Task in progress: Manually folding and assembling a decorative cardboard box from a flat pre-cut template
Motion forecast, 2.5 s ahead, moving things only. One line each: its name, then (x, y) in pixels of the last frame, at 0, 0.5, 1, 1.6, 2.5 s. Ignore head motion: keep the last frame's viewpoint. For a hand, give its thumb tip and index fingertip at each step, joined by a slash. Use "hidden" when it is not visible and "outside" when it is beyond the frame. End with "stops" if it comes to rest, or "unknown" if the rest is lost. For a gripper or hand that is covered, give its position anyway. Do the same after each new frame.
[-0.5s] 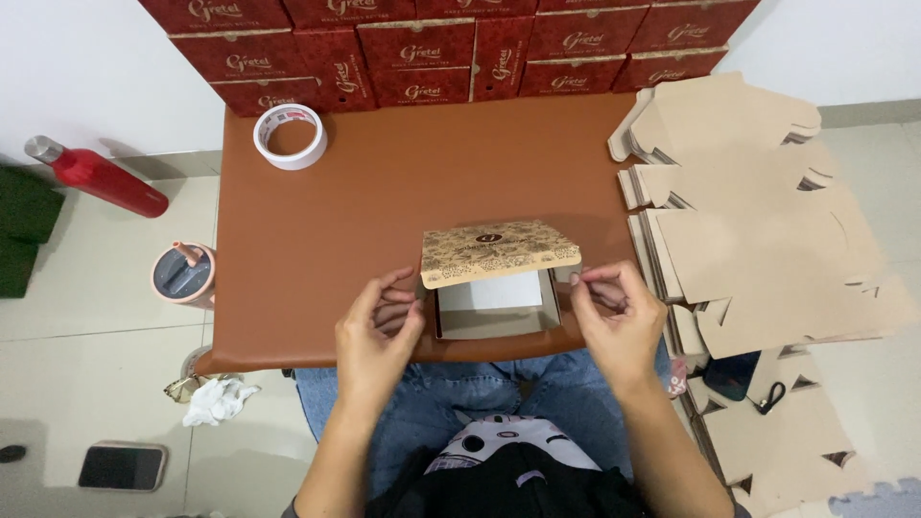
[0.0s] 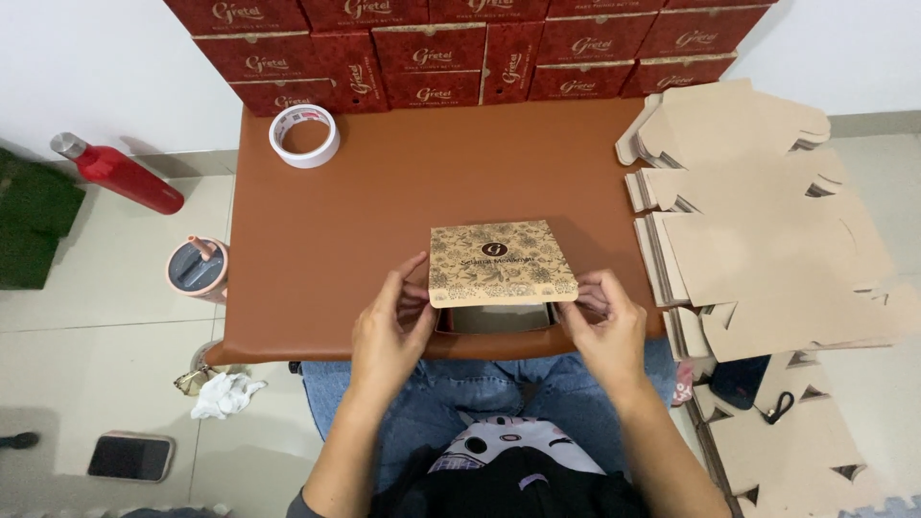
left hand: (430, 314)/(424, 256) (419, 306)/(419, 249) (428, 316)/(440, 285) (442, 334)/(451, 304) (438, 335)/(453, 316)
right hand: (563, 299)/(572, 280) (585, 285)/(573, 239) (562, 320)/(546, 277) (543, 328)/(531, 303) (529, 334)/(517, 306)

